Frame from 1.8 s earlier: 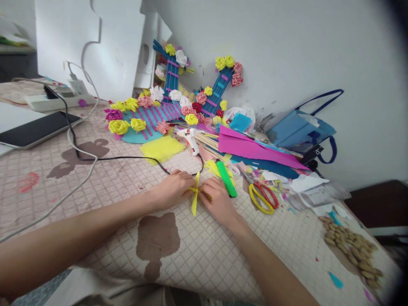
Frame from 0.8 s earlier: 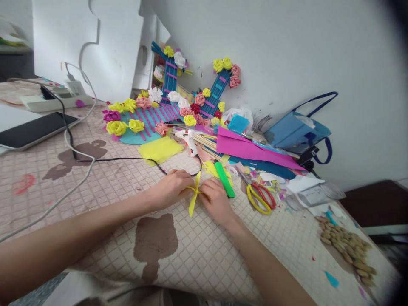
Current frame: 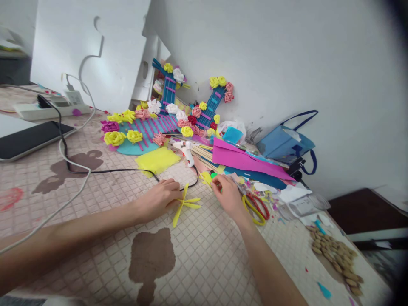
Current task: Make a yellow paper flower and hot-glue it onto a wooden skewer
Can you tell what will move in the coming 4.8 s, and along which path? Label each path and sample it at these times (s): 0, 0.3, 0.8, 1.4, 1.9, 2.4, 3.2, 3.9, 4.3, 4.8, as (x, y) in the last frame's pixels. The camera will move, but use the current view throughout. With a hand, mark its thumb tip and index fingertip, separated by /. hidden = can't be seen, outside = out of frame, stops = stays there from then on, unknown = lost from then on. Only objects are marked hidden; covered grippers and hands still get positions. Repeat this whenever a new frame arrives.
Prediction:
wooden skewer: hidden hidden (216, 193) (194, 198) (212, 200) (203, 213) (207, 222) stops
left hand: (182, 200)/(182, 205) (181, 204)/(182, 203) (179, 200)/(180, 203) (180, 203)/(180, 206) (181, 203)/(181, 206) (180, 204)/(179, 204) (173, 217)/(182, 222) (179, 228)/(179, 229) (178, 225)/(176, 227) (179, 221)/(177, 225)
right hand: (214, 184)/(212, 185) (211, 188)/(206, 183) (217, 197)/(216, 197) (203, 205)/(201, 203) (207, 199)/(199, 194) (199, 216)/(190, 211) (193, 226)/(191, 225) (191, 228)/(191, 229) (191, 228)/(191, 230) (185, 225)/(185, 226)

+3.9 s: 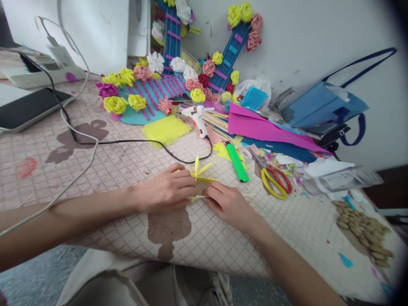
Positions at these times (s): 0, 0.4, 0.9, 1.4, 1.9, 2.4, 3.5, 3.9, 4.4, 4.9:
yellow paper flower: (196, 178) (197, 175) (198, 173) stops
left hand: (193, 199)/(193, 199) (192, 196)/(190, 198) (192, 192)/(191, 196) (192, 192)/(193, 193) (195, 190)/(197, 190) (197, 189)/(193, 192) (195, 188)/(197, 187) (195, 187)/(196, 189) stops
right hand: (205, 199)/(206, 200) (205, 199)/(206, 201) (199, 196)/(199, 197) (203, 195)/(200, 196) (203, 193)/(200, 195) (202, 192)/(200, 193) stops

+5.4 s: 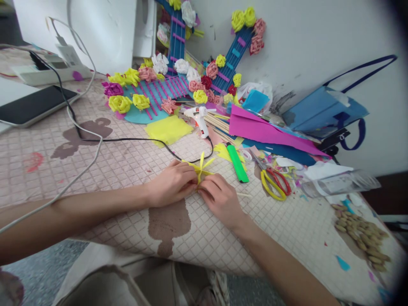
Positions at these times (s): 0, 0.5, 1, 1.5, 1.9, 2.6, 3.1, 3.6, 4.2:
yellow paper flower: (201, 171) (202, 172) (201, 171) (200, 174) (200, 175) (199, 179) stops

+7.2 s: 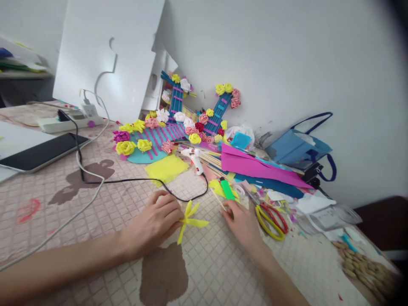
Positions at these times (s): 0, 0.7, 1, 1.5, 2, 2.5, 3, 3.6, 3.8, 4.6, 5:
yellow paper flower: (186, 220) (173, 231) (172, 229) (172, 232) stops
wooden skewer: (230, 216) (219, 213) stops
white hot glue gun: (194, 157) (193, 155) (199, 150) (218, 204) (206, 224) (204, 225) (202, 227) (202, 229) (202, 229) (202, 234) (205, 236)
left hand: (183, 219)/(182, 224) (171, 227)/(169, 235) (169, 225)/(167, 233) (169, 232)/(169, 236) (167, 235)/(171, 235) (165, 234)/(170, 237) (166, 234)/(171, 236) (165, 234)/(171, 238) (165, 234)/(171, 238) (167, 234)/(171, 237) (169, 236)/(171, 237)
right hand: (224, 211)/(223, 209) (194, 169)/(197, 164) (196, 159)/(198, 164) (217, 219)/(217, 216) (210, 237)/(217, 236) (209, 238)/(219, 237) (207, 237)/(219, 238) (209, 237)/(218, 240) (208, 238)/(217, 240) (210, 243)/(215, 244) (216, 246)/(210, 242)

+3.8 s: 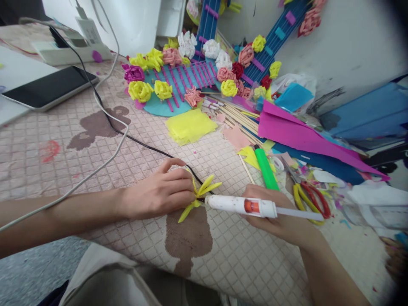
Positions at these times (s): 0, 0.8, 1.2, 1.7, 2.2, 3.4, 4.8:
yellow paper flower: (196, 201) (196, 201) (197, 200) (199, 198) (202, 196) (204, 190) (204, 191)
white hot glue gun: (242, 206) (242, 211) (246, 215) (249, 217) (251, 222) (242, 117) (226, 114)
left hand: (191, 199)/(196, 203) (192, 200)/(196, 202) (195, 202)/(197, 202) (197, 197)/(198, 199) (199, 195)/(199, 195) (192, 192)/(202, 188) (195, 195)/(202, 189)
right hand: (241, 212)/(252, 216) (244, 218)/(247, 218) (251, 223)/(241, 215) (254, 223)/(242, 216) (253, 226)/(242, 219) (237, 130)/(235, 132) (229, 126)/(227, 126)

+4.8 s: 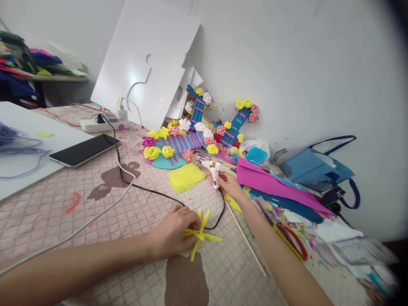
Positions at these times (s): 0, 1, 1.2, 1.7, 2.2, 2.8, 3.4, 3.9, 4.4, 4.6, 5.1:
yellow paper flower: (200, 235) (209, 235) (225, 240) (220, 234) stops
left hand: (193, 240)/(199, 233) (204, 234)/(204, 232) (217, 240)/(220, 236) (215, 235)/(217, 230) stops
right hand: (216, 177)/(214, 176) (246, 223)/(246, 225) (247, 223)/(247, 226) (237, 231)/(236, 225) (223, 244)/(227, 232) (224, 241)/(225, 234) (228, 242)/(224, 234) (228, 238)/(223, 239) (261, 219)/(264, 219) (261, 220)/(262, 220) (229, 241)/(221, 236)

